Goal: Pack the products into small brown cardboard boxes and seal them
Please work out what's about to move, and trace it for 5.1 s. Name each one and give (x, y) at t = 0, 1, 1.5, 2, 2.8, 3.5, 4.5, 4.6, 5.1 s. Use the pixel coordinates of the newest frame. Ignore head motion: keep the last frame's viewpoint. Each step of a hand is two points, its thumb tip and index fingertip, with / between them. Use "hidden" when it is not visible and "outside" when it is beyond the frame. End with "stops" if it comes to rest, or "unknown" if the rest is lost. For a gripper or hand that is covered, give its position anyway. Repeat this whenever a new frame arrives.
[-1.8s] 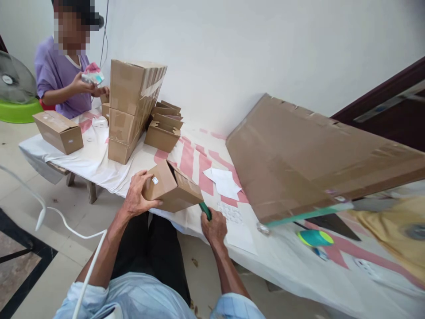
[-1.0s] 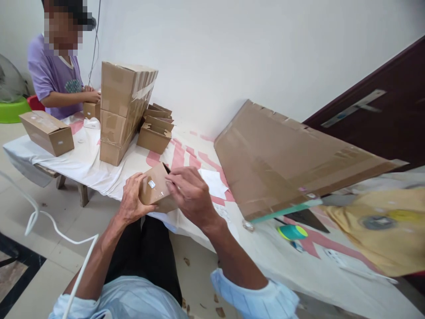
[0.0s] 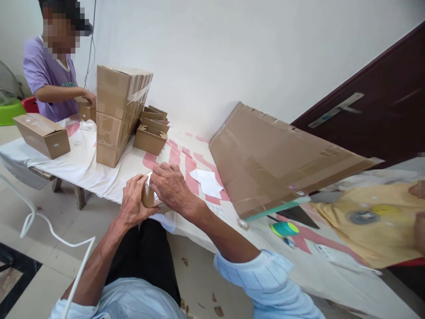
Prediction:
small brown cardboard box: (152, 193) (150, 182) (151, 181) (150, 183) (147, 186) (152, 192) (154, 197) stops
green utility knife: (192, 205) (192, 205) (192, 205) (192, 205) (192, 205) (191, 203) (154, 178) (154, 178) (159, 178)
small white sticker: (149, 180) (224, 215) (215, 211) (211, 209) hidden hidden hidden hidden hidden
left hand: (156, 208)/(149, 176) (136, 195)/(128, 167) (136, 195)/(129, 167) unknown
right hand: (153, 181)/(150, 183) (225, 215)/(223, 218) (215, 211)/(212, 213) (211, 210)/(209, 212) (230, 212)/(222, 208) (197, 210)/(195, 210) (158, 177)/(159, 180) (158, 177)/(160, 181) (162, 178)/(165, 180)

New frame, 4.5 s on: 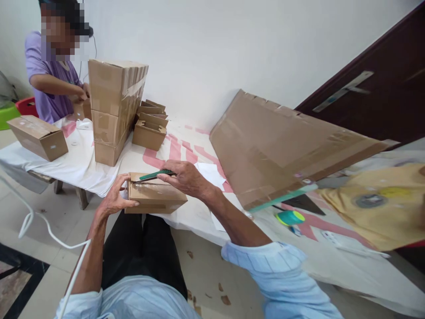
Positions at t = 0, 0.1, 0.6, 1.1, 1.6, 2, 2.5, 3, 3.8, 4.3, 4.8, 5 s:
small brown cardboard box: (155, 195) (155, 194) (154, 194) (154, 192) (153, 187) (150, 186) (151, 187) (150, 189) (153, 190) (152, 189) (157, 192) (159, 191)
green utility knife: (154, 175) (154, 175) (159, 175) (204, 169) (185, 198) hidden hidden hidden (195, 204) stops
printed snack packet: hidden hidden hidden hidden hidden hidden (151, 191) (151, 191) (151, 191) (149, 192) (166, 181) (176, 169)
left hand: (137, 203)/(134, 179) (137, 203)/(135, 178) (136, 202)/(134, 177) (135, 201)/(134, 173) (135, 200)/(133, 166) (136, 199)/(132, 166) (136, 200)/(132, 167) (141, 199)/(134, 169) (140, 199)/(134, 170) (134, 194)/(133, 171) (139, 199)/(134, 164) (136, 195)/(136, 163)
right hand: (158, 174)/(160, 178) (159, 174)/(160, 178) (163, 175)/(166, 177) (208, 171)/(205, 173) (193, 190)/(188, 186) (169, 186)/(166, 184) (170, 203)/(166, 203) (164, 192)/(159, 193) (157, 188)/(153, 189) (157, 188)/(156, 190) (176, 171)/(174, 177) (191, 162)/(188, 168)

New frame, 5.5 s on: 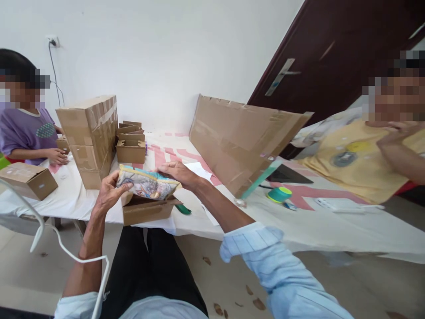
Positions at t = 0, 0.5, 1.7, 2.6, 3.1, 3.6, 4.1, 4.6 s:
small brown cardboard box: (148, 208) (148, 208) (148, 208) (148, 208) (148, 208) (152, 192) (154, 197) (144, 174)
printed snack packet: (147, 183) (143, 170) (145, 163) (159, 158) (159, 149) (156, 166) (135, 155) (135, 155)
left hand: (134, 184)/(130, 176) (134, 173)/(127, 175) (132, 170)/(122, 166) (143, 172)/(137, 157) (144, 163)/(138, 149) (133, 180)/(134, 182) (119, 199)/(121, 176) (133, 187)/(124, 168)
right hand: (157, 169)/(154, 175) (152, 168)/(151, 170) (159, 167)/(156, 166) (170, 162)/(172, 163) (171, 155)/(172, 157) (164, 171)/(168, 172) (150, 161)/(151, 160) (162, 168)/(159, 171)

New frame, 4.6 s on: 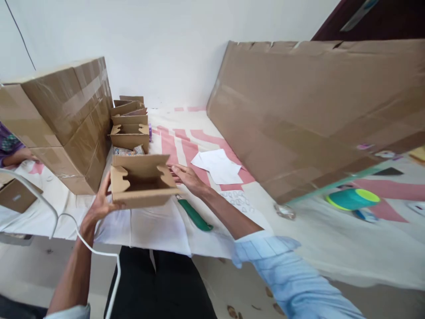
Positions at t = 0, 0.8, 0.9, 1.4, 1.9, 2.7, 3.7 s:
small brown cardboard box: (142, 182) (131, 156) (132, 154) (130, 140) (127, 151) stops
left hand: (127, 201)/(115, 171) (140, 169)/(140, 176) (140, 166)/(140, 173) (140, 161)/(140, 156) (142, 194)/(142, 183) (90, 224)/(91, 216) (21, 207)/(10, 197)
right hand: (167, 168)/(164, 170) (184, 213)/(180, 200) (187, 216)/(182, 202) (188, 213)/(182, 203) (189, 217)/(185, 208) stops

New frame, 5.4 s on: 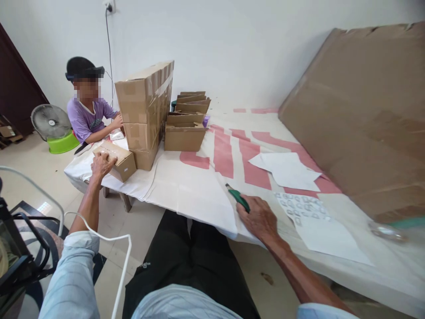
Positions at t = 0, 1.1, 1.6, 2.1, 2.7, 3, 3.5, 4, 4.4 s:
small brown cardboard box: (116, 160) (167, 173) (186, 184) (205, 188) (207, 189) (206, 186) (198, 190) (199, 194) (200, 195)
small white sticker: hidden hidden hidden hidden (177, 185) (179, 185) (192, 185) (189, 175) (190, 175)
left hand: (118, 159)/(114, 160) (157, 182)/(150, 161) (171, 197)/(161, 168) (184, 207)/(170, 172) (193, 210)/(176, 177) (197, 210)/(178, 175) (211, 216)/(188, 175) (216, 214)/(191, 176) (215, 215)/(192, 176)
right hand: (238, 203)/(236, 196) (240, 197)/(236, 190) (240, 199)/(237, 192) (242, 204)/(238, 199) (244, 203)/(241, 202) (265, 178)/(255, 173) (195, 180)/(192, 183) stops

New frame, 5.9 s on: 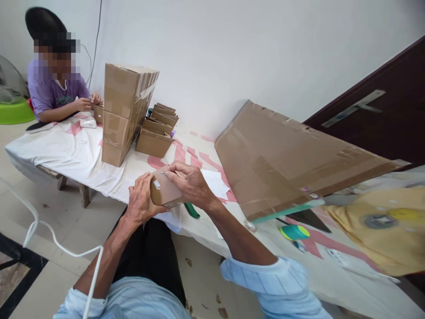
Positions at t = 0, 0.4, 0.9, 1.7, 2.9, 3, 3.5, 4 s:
small brown cardboard box: (165, 189) (156, 184) (163, 177) stops
small white sticker: (165, 173) (176, 175) (161, 190) (159, 194) (161, 198) stops
left hand: (168, 210)/(156, 175) (142, 195)/(136, 172) (162, 196)/(161, 192) (165, 197)/(161, 204) (165, 198)/(157, 206) (166, 199)/(157, 205) (167, 202)/(161, 205) (164, 202)/(157, 208)
right hand: (165, 172)/(166, 178) (178, 171)/(176, 180) (163, 186)/(165, 196) (161, 192)/(161, 200) (164, 201)/(161, 204) (167, 199)/(164, 199) (165, 196)/(165, 203) (164, 198)/(164, 203)

